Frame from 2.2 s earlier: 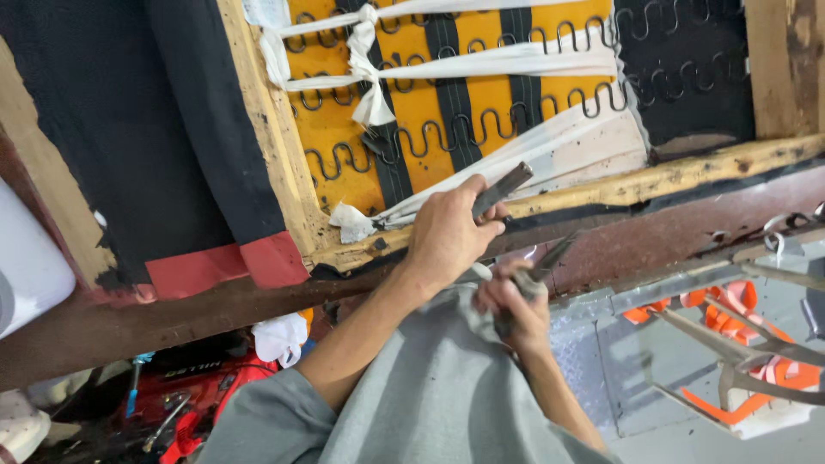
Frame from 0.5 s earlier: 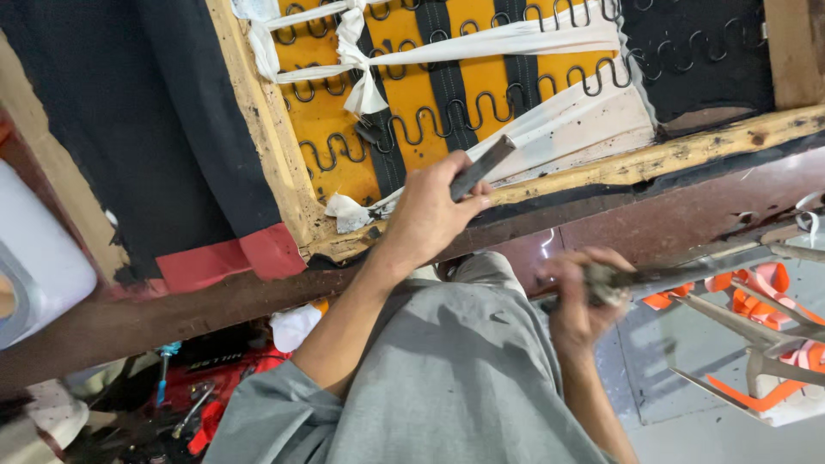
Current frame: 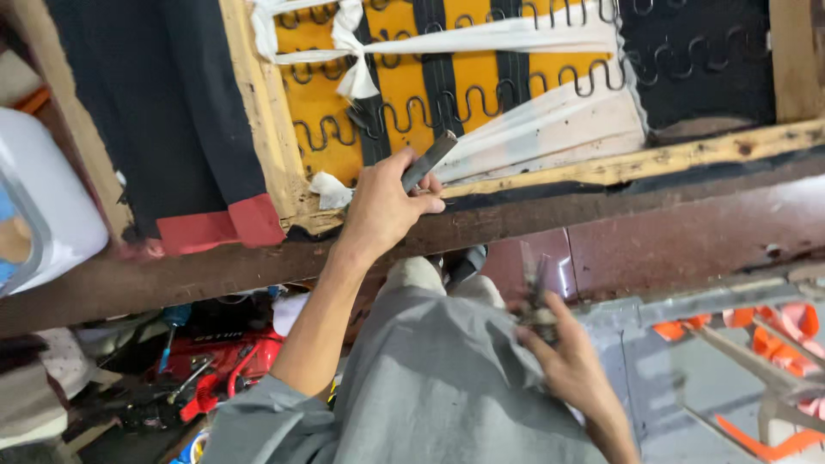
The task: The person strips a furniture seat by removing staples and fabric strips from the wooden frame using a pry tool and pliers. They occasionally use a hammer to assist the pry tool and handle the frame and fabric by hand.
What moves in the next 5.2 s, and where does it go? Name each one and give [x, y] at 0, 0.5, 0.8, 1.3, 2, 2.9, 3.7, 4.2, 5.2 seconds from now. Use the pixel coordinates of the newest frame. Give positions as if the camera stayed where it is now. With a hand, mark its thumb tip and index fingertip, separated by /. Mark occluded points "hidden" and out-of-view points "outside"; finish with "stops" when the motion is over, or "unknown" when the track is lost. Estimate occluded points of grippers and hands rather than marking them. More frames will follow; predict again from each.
dark-handled pry tool: [423, 165] [431, 159] [430, 160] [428, 158] [420, 193] [404, 177] [396, 174] [354, 182] [365, 263]
needle-nose pliers: [538, 309] [483, 270] [470, 255] [449, 276] [468, 319] [422, 272] [436, 256] [567, 355] [507, 308]
left hand: [441, 200]/[423, 183] [446, 200]/[433, 177] [437, 202]/[430, 179] [432, 200]/[428, 179] [418, 205]/[409, 182] [410, 206]/[401, 186] [408, 206]/[393, 190] [363, 209]/[349, 187] [340, 268]/[342, 255]
right hand: [525, 331]/[526, 300] [463, 290]/[464, 265] [448, 261]/[455, 252] [455, 295]/[445, 283] [446, 340]/[459, 307] [397, 281]/[406, 257] [420, 255]/[421, 249] [539, 338]/[552, 324] [483, 318]/[493, 301]

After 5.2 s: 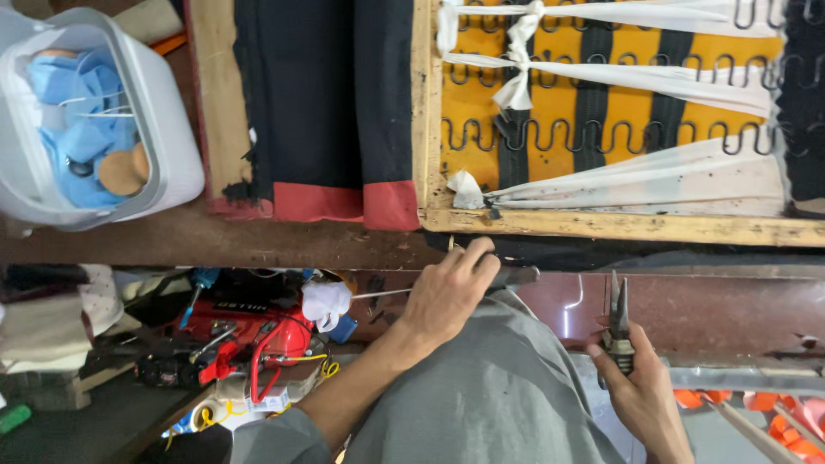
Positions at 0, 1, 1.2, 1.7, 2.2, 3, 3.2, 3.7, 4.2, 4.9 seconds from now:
dark-handled pry tool: [505, 277] [401, 270] [388, 271] [357, 277] outside outside outside outside outside hidden
needle-nose pliers: [617, 342] [610, 330] [614, 324] [607, 328] [520, 308] [729, 429] [779, 398] [810, 303] outside outside
left hand: [476, 278]/[483, 265] [404, 265]/[404, 260] [398, 259]/[390, 267] [382, 295]/[368, 287] [566, 315]/[550, 289] [748, 399]/[821, 392] outside outside outside outside
right hand: [591, 347]/[598, 333] [588, 342]/[598, 327] [589, 336]/[596, 324] [585, 343]/[591, 327] [534, 339]/[531, 291] [778, 455]/[790, 443] outside outside outside outside

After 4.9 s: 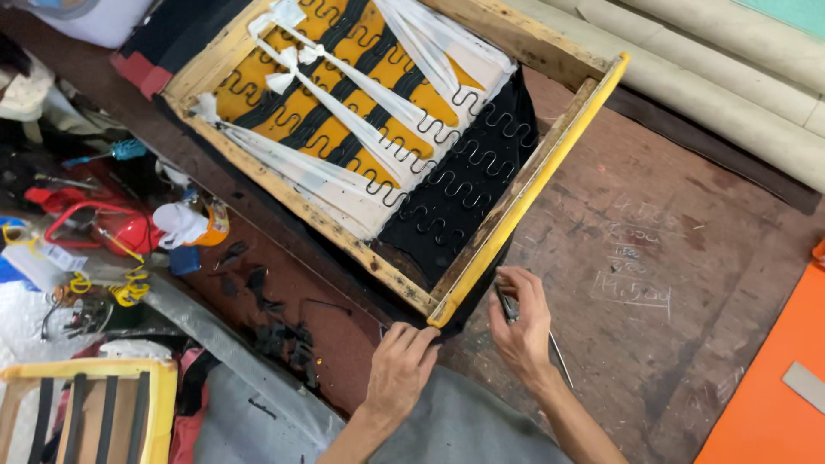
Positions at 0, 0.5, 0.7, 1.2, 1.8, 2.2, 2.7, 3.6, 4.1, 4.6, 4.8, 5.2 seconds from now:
dark-handled pry tool: [541, 329] [534, 334] [549, 317] [590, 277] [624, 313] [624, 313] outside outside outside [316, 8] outside outside
needle-nose pliers: [509, 311] [519, 326] [519, 326] [519, 326] [533, 364] [630, 389] [368, 223] [337, 52] [364, 89] [359, 87] [363, 94] [368, 97]
left hand: [435, 352]/[434, 337] [457, 359]/[456, 347] [472, 365]/[464, 356] [513, 344]/[504, 343] [547, 340]/[523, 310] [652, 398]/[625, 358] [237, 53]/[258, 66] outside outside [313, 30]/[315, 38] outside outside
right hand: [492, 295]/[500, 271] [511, 311]/[517, 288] [539, 328]/[551, 305] [544, 326]/[545, 312] [546, 361]/[554, 340] [532, 341]/[538, 322] [341, 231]/[339, 231] [311, 59]/[322, 63] [336, 92]/[344, 93] [331, 89]/[341, 90] [331, 96]/[341, 96] [335, 96]/[338, 101]

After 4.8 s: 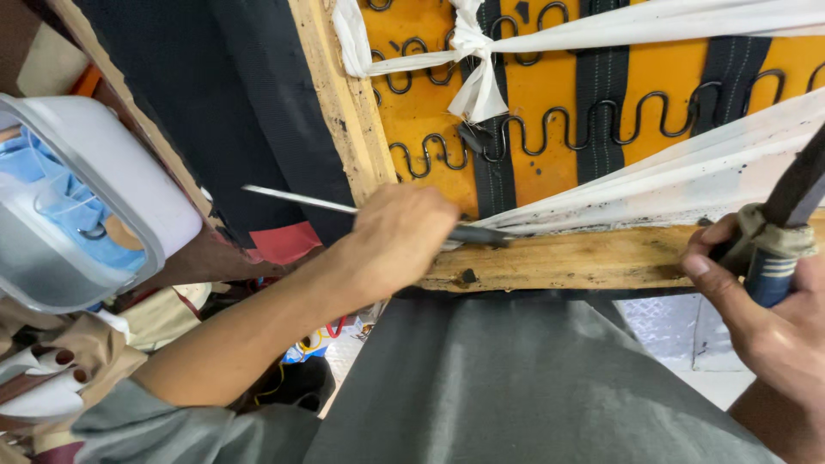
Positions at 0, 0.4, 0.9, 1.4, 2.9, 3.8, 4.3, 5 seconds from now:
dark-handled pry tool: [462, 235] [498, 129] [492, 201] [528, 201] [593, 149] [622, 181] [642, 157] [669, 101]
needle-nose pliers: [777, 236] [784, 228] [782, 221] [779, 224] [792, 208] [770, 197] [806, 186] outside
left hand: [422, 229]/[431, 229] [537, 203]/[482, 215] [457, 205]/[462, 200] [502, 207]/[502, 200] [632, 176]/[579, 212] [641, 206]/[592, 218] [652, 189]/[610, 197] [672, 119]/[664, 76]
right hand: [693, 265]/[709, 252] [699, 259]/[697, 254] [695, 258]/[696, 250] [692, 259]/[692, 250] [708, 246]/[708, 215] [765, 214]/[768, 191] [821, 202]/outside [820, 195]/[824, 166]

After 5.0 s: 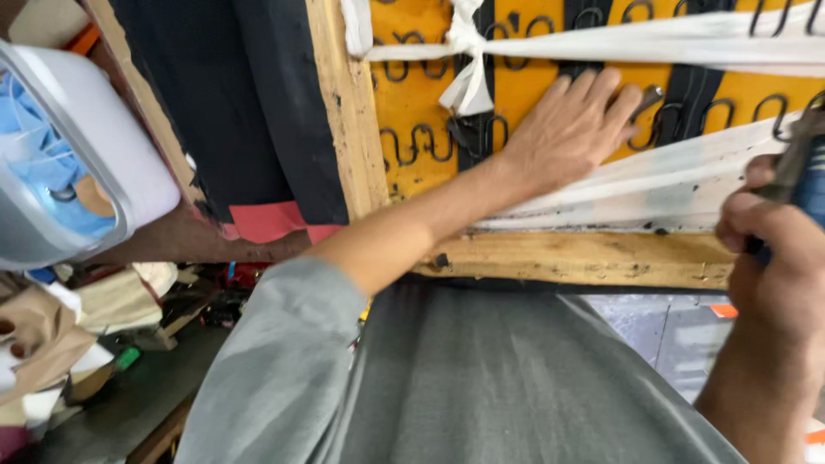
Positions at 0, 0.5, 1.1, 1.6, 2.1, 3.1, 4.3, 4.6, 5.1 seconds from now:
dark-handled pry tool: [638, 107] [609, 66] [605, 43] [536, 100] [445, 93] [314, 83] [323, 108] [345, 183] [328, 152]
needle-nose pliers: [797, 174] [739, 192] [535, 213] [556, 209] [539, 213] [565, 192] [560, 214] [544, 235] [531, 259]
wooden seat frame with springs: [567, 39] [567, 39] [567, 39] [567, 39] [567, 39] outside outside outside outside
left hand: [637, 128]/[634, 88] [621, 79]/[621, 78] [633, 46]/[649, 41] [536, 120]/[563, 84] outside [323, 75]/[302, 92] [332, 91]/[312, 108] [431, 195]/[419, 174] [394, 123]/[390, 112]
right hand: [754, 199]/[758, 175] [702, 231]/[700, 190] [584, 229]/[538, 192] [577, 231]/[547, 185] [582, 225]/[532, 183] [575, 216]/[570, 223] [559, 242]/[578, 240] [539, 247]/[563, 268] [519, 281]/[540, 296]

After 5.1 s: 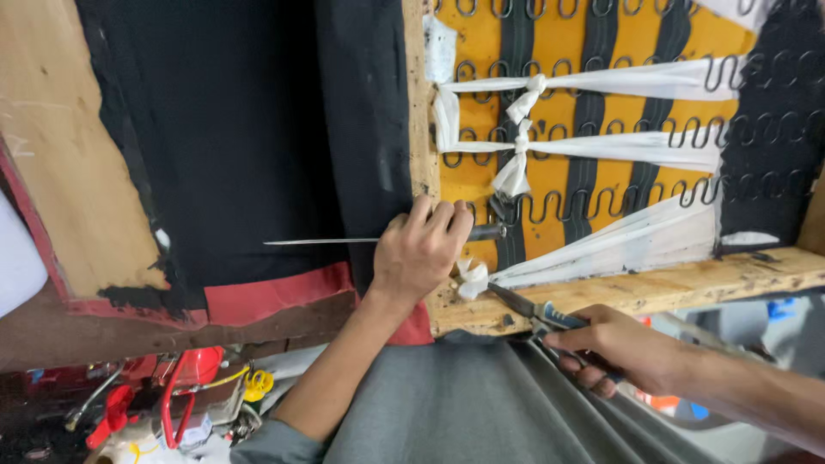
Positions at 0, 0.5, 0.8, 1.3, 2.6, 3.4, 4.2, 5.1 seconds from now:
dark-handled pry tool: [380, 240] [389, 238] [400, 236] [388, 149] [370, 128] [401, 106] [390, 120] [621, 383]
needle-nose pliers: [552, 321] [559, 325] [567, 338] [554, 370] [504, 358] [538, 377] [543, 376] outside
wooden seat frame with springs: [567, 116] [581, 94] [575, 87] [572, 119] [531, 142] [545, 167] [525, 158] [622, 154]
knotted white fabric strip: [606, 251] [606, 251] [634, 248] [623, 278] [576, 273] [578, 295] [582, 275] [695, 340]
left hand: [459, 218]/[457, 209] [465, 204]/[459, 216] [476, 194]/[468, 217] [483, 127]/[477, 122] [448, 90]/[439, 105] [473, 66]/[469, 74] [466, 79]/[456, 88] [638, 430]/[631, 403]
right hand: [548, 340]/[566, 350] [555, 347]/[571, 360] [565, 367]/[571, 372] [538, 387]/[559, 405] [533, 379]/[519, 386] [542, 410]/[555, 385] [538, 410]/[521, 405] outside

